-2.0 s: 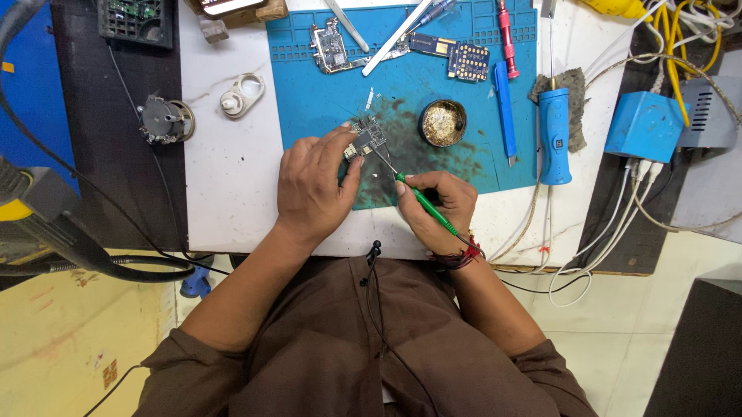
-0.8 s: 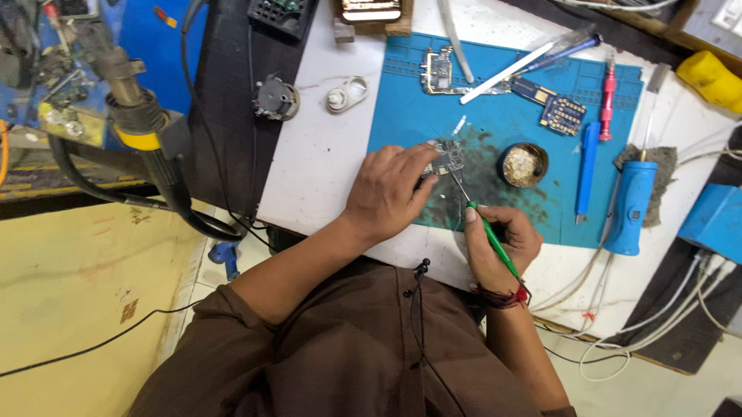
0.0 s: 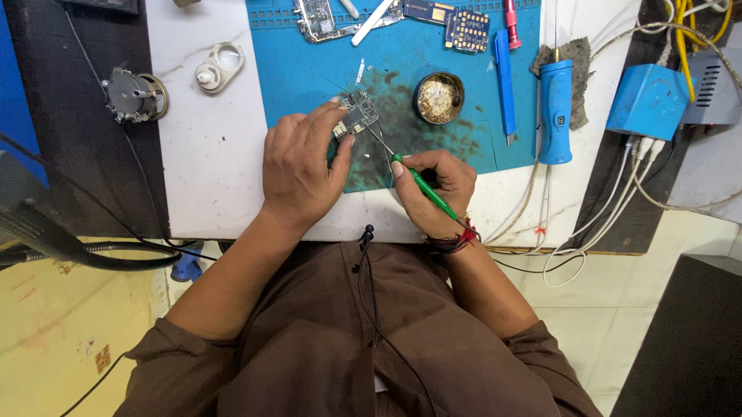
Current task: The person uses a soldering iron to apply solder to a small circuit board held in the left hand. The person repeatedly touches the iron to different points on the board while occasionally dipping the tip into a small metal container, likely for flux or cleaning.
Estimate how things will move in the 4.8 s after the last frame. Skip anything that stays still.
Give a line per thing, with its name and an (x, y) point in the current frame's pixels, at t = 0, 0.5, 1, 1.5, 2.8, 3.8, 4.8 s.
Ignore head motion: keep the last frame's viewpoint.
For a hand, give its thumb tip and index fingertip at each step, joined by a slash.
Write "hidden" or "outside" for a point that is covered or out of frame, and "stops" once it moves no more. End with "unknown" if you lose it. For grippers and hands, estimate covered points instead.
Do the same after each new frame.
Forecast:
green-handled soldering iron: (424, 188) (426, 189) (427, 190) (427, 188) (429, 185) (438, 190) (565, 218)
right hand: (399, 165)/(407, 163) (400, 164)/(409, 165) (401, 165)/(410, 164) (401, 163)/(410, 164) (405, 162)/(413, 162) (411, 165)/(419, 164) (543, 175)/(550, 179)

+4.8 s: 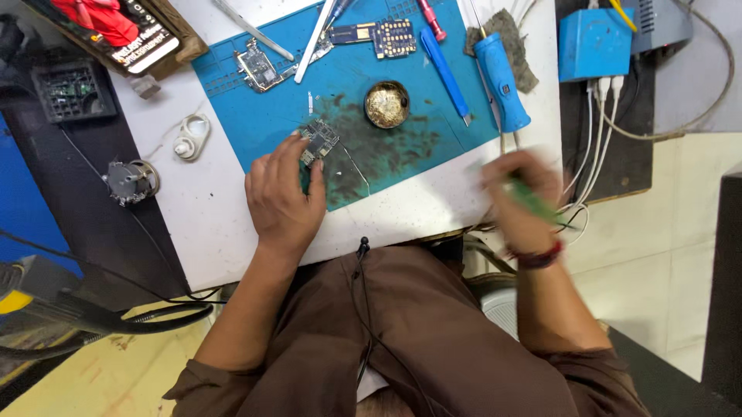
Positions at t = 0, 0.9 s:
right hand: (497, 162)/(505, 165) outside/(716, 62)

